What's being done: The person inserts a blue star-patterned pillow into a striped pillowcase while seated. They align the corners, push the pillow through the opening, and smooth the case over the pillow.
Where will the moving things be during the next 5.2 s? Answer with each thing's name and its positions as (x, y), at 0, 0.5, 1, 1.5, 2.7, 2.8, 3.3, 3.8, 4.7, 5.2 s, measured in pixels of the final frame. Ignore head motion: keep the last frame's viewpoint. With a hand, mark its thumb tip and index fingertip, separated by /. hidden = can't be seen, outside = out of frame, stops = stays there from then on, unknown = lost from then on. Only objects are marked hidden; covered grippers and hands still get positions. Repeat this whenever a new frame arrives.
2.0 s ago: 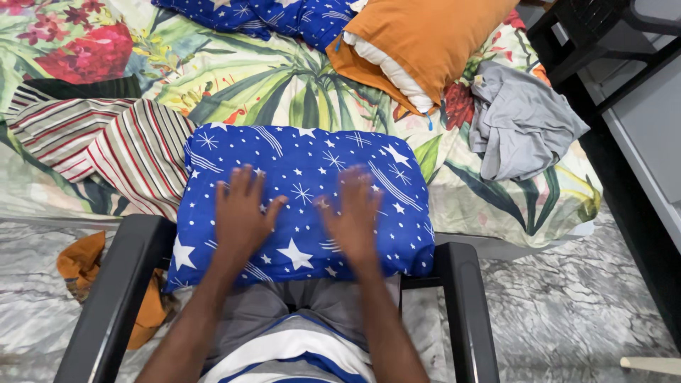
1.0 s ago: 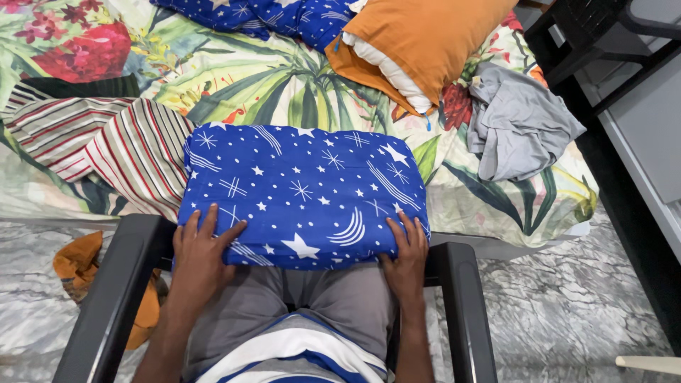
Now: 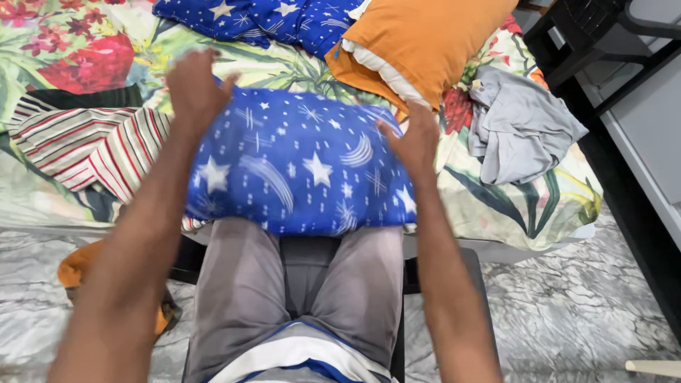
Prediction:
blue star-patterned pillow: (302, 165) (302, 162) (305, 185) stops
left hand: (236, 82)/(216, 61) (235, 155)/(217, 160) (268, 151)/(207, 105) (321, 120)/(300, 83) (298, 157)/(276, 129) (288, 153)/(262, 125) (268, 149)/(243, 123) (281, 153)/(263, 127) (347, 164)/(333, 131) (336, 175)/(327, 138)
right hand: (380, 124)/(409, 99) (389, 172)/(404, 176) (379, 160)/(427, 137) (316, 159)/(324, 141) (331, 147)/(359, 126) (345, 145)/(374, 128) (365, 137)/(399, 127) (315, 141)/(343, 120) (357, 140)/(374, 123) (323, 138)/(339, 118)

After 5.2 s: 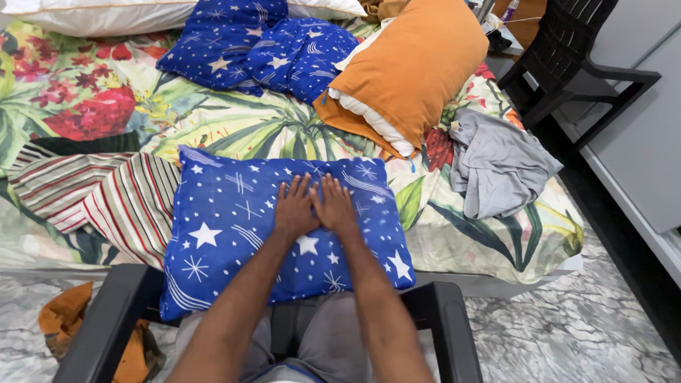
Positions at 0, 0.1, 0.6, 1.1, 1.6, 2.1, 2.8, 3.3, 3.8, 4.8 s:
left hand: (324, 216)/(315, 181) (323, 218)/(314, 181) (320, 201)/(312, 160) (336, 216)/(318, 179) (348, 238)/(339, 213) (276, 219)/(251, 190) (252, 216)/(225, 189) (255, 198)/(236, 173) (254, 201)/(234, 176) (283, 201)/(265, 173)
right hand: (309, 182)/(324, 162) (308, 189)/(326, 174) (315, 187)/(328, 168) (348, 194)/(371, 175) (357, 178)/(382, 154) (346, 216)/(366, 195) (262, 225)/(289, 190) (245, 203)/(259, 172) (283, 203)/(306, 176) (326, 187)/(351, 169)

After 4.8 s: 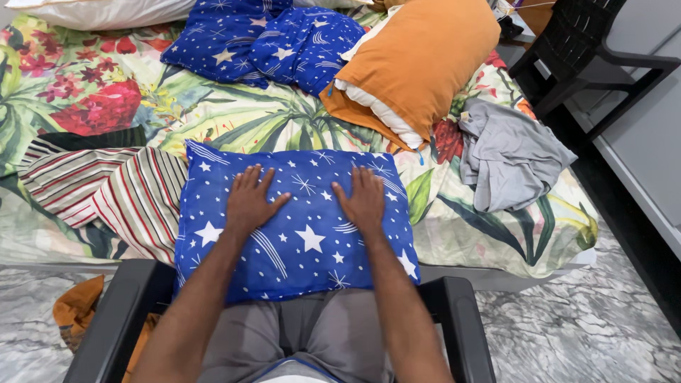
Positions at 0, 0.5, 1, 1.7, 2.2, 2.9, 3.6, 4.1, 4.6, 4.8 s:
blue star-patterned pillow: (296, 223) (296, 223) (296, 223) (295, 228) (276, 162) (271, 153) (280, 148) (296, 127) stops
striped pillowcase with dark green panel: (107, 191) (107, 191) (107, 191) (107, 191) (107, 191) (107, 191) (132, 197) (230, 216) (316, 219) (317, 225)
left hand: (288, 195)/(271, 167) (287, 214)/(268, 185) (247, 237)/(219, 212) (223, 196)/(217, 196) (180, 164)/(191, 149) (249, 195)/(248, 206) (253, 221)/(256, 220) (251, 145)/(250, 146) (318, 237)/(302, 196) (309, 241)/(298, 227)
right hand: (332, 181)/(358, 163) (306, 201)/(328, 172) (360, 219)/(390, 202) (376, 236)/(398, 233) (406, 110)/(442, 90) (301, 213)/(326, 193) (337, 200)/(355, 195) (260, 234)/(278, 194) (353, 172)/(359, 167) (356, 177)/(362, 170)

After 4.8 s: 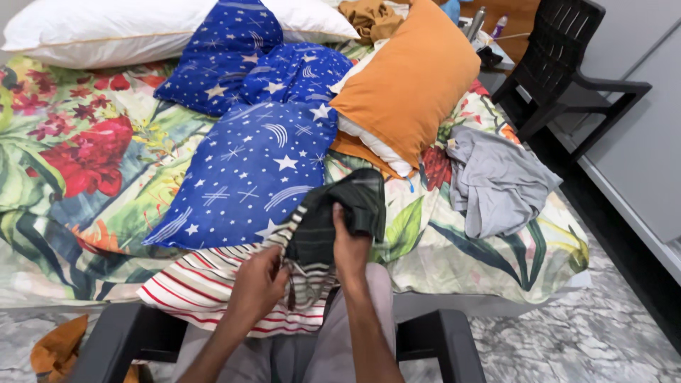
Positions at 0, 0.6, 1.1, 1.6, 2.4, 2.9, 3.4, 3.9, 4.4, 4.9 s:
striped pillowcase with dark green panel: (289, 261) (260, 240) (203, 280) (212, 270) (213, 267) (247, 259) (246, 262) (301, 302) (270, 313) (265, 325)
left hand: (292, 271)/(281, 256) (151, 155)/(155, 144) (191, 187)/(192, 175) (204, 180)/(192, 177) (209, 170)/(194, 163) (91, 228)/(94, 215) (321, 173)/(315, 158) (209, 242)/(201, 241) (200, 235)/(199, 240) (229, 273)/(213, 248)
right hand: (337, 206)/(344, 199) (367, 258)/(363, 239) (274, 288)/(273, 279) (214, 315)/(240, 254) (224, 280)/(238, 254) (386, 234)/(377, 211) (565, 192)/(531, 158) (412, 229)/(399, 223) (368, 232)/(366, 226) (328, 260)/(339, 222)

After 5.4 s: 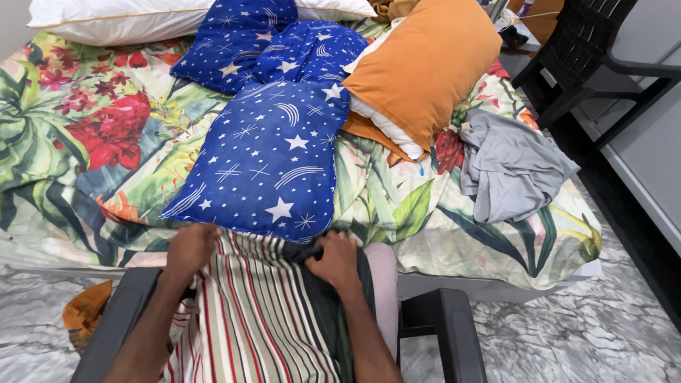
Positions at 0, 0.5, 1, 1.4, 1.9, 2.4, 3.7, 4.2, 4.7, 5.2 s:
blue star-patterned pillow: (270, 162) (270, 162) (270, 162) (270, 162) (282, 157) (330, 133) (304, 175) stops
striped pillowcase with dark green panel: (272, 309) (275, 305) (273, 289) (276, 282) (280, 280) (329, 268) (301, 289) (302, 288) (294, 284) (279, 287)
left hand: (217, 235)/(217, 233) (210, 225)/(209, 227) (200, 187)/(199, 190) (203, 186)/(203, 193) (229, 216)/(229, 219) (305, 269)/(302, 265) (239, 211)/(237, 210) (244, 209)/(236, 208) (348, 328)/(341, 302) (178, 260)/(179, 258)
right hand: (311, 262)/(318, 250) (313, 258)/(325, 251) (318, 231)/(325, 226) (328, 225)/(332, 224) (346, 198)/(348, 204) (262, 155)/(263, 149) (378, 246)/(382, 246) (370, 252)/(373, 246) (391, 218)/(403, 222) (399, 217)/(407, 226)

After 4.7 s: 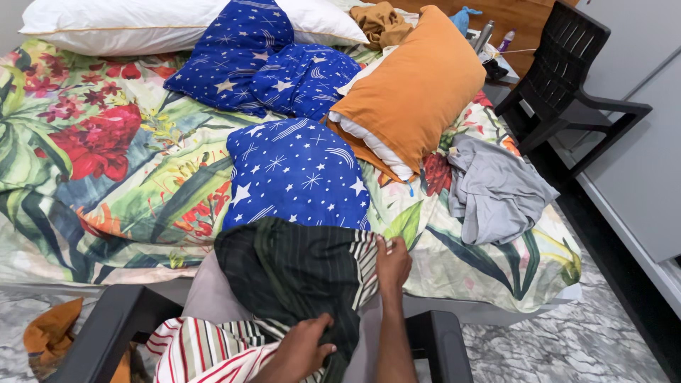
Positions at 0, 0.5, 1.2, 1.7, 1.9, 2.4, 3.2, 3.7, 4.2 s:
blue star-patterned pillow: (297, 188) (297, 188) (297, 188) (297, 188) (297, 188) (294, 189) (296, 202) (295, 206) (314, 188)
striped pillowcase with dark green panel: (282, 300) (267, 303) (273, 299) (298, 305) (295, 302) (292, 298) (286, 303) (289, 312) (290, 294)
left hand: (335, 345)/(329, 319) (167, 270)/(168, 269) (283, 364)/(287, 364) (262, 268)/(255, 246) (271, 249)/(259, 221) (235, 222)/(233, 217) (219, 224)/(214, 223) (307, 263)/(288, 237) (294, 233)/(306, 231)
right hand: (380, 237)/(391, 241) (387, 236)/(394, 245) (383, 227)/(386, 234) (385, 218)/(392, 226) (376, 228)/(380, 233) (373, 240)/(377, 234) (368, 260)/(362, 262) (358, 251)/(358, 250) (302, 217)/(295, 204)

